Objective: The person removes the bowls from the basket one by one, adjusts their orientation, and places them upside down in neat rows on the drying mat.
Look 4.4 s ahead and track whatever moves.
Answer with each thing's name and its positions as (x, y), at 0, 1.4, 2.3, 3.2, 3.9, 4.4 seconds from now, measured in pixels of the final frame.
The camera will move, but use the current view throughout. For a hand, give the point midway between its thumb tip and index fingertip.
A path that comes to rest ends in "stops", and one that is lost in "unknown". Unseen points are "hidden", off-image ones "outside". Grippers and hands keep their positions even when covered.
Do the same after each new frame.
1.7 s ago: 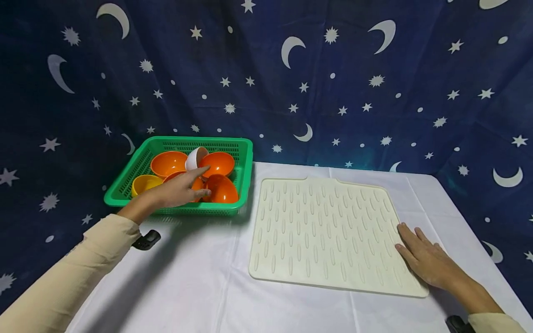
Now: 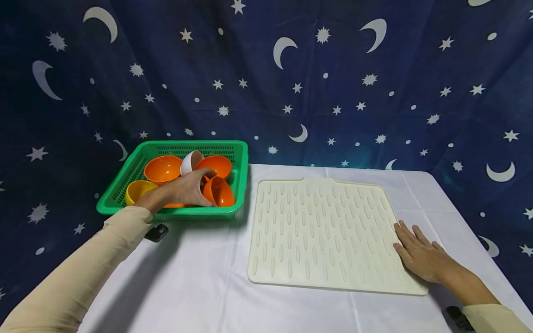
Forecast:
orange bowl: (219, 192) (215, 171) (227, 182) (245, 197) (263, 210) (273, 217)
left hand: (218, 190) (214, 170) (221, 183) (242, 197) (262, 211) (272, 217)

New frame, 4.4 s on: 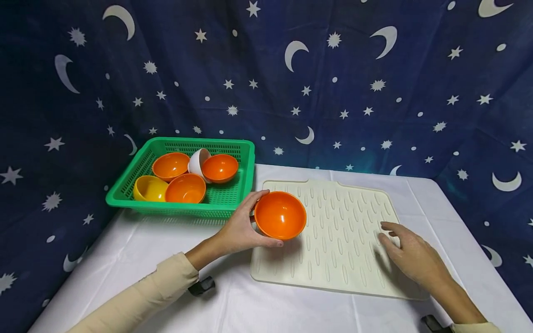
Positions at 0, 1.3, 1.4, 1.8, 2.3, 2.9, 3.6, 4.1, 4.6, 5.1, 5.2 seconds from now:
orange bowl: (280, 216) (304, 230) (305, 231) (309, 225) (312, 225) (320, 223) (329, 215) (337, 211) (344, 208) (352, 202) (355, 202)
left hand: (279, 216) (302, 230) (301, 230) (306, 229) (308, 226) (319, 210) (321, 198) (328, 201) (344, 203) (352, 201) (354, 200)
right hand: (384, 230) (325, 224) (325, 223) (329, 217) (337, 215) (340, 211) (349, 206) (358, 206) (369, 205) (374, 195) (372, 194)

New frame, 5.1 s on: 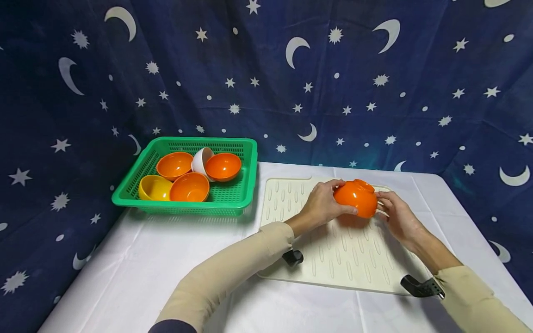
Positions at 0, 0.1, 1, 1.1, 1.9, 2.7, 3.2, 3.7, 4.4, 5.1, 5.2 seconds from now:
orange bowl: (356, 199) (358, 199) (372, 194) (371, 195) (371, 196) (367, 196) stops
left hand: (355, 198) (357, 197) (369, 194) (367, 195) (361, 192) (360, 196) (350, 195) (340, 207) (302, 229) (286, 233) (284, 232)
right hand: (378, 192) (376, 191) (380, 190) (380, 191) (378, 191) (377, 192) (367, 193) (359, 211) (394, 230) (407, 233) (408, 234)

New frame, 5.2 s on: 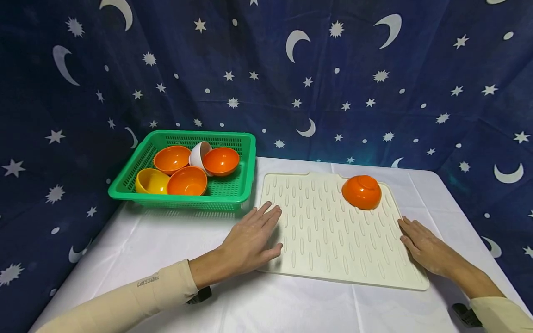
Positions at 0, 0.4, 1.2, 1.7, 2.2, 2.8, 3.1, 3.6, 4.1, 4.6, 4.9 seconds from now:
left hand: (283, 228) (277, 225) (242, 191) (211, 164) (190, 162) (183, 175) (185, 172) (188, 177) stops

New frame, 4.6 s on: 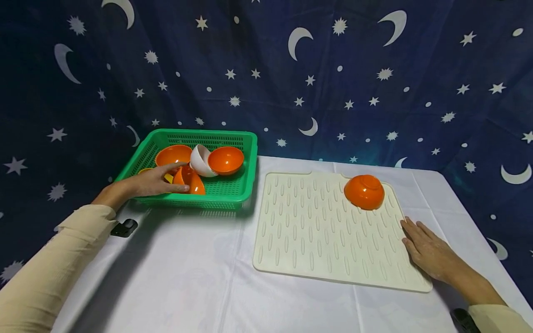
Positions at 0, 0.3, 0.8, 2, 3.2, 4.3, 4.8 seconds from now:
orange bowl: (189, 182) (192, 183) (198, 183) (205, 171) (243, 183) (272, 201) (290, 214)
left hand: (188, 175) (189, 178) (197, 180) (197, 168) (235, 185) (269, 203) (285, 217)
right hand: (407, 231) (407, 231) (407, 231) (408, 233) (407, 231) (380, 221) (350, 233)

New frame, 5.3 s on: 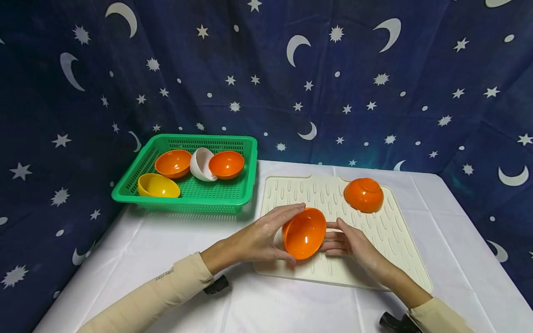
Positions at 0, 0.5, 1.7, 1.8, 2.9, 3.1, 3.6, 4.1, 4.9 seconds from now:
orange bowl: (304, 233) (311, 239) (314, 226) (315, 226) (314, 217) (315, 213) (319, 208) (322, 201) (323, 196)
left hand: (302, 238) (309, 245) (303, 216) (302, 216) (309, 216) (312, 211) (317, 205) (319, 198) (321, 194)
right hand: (331, 224) (326, 222) (328, 217) (328, 218) (335, 211) (336, 207) (337, 204) (338, 199) (337, 197)

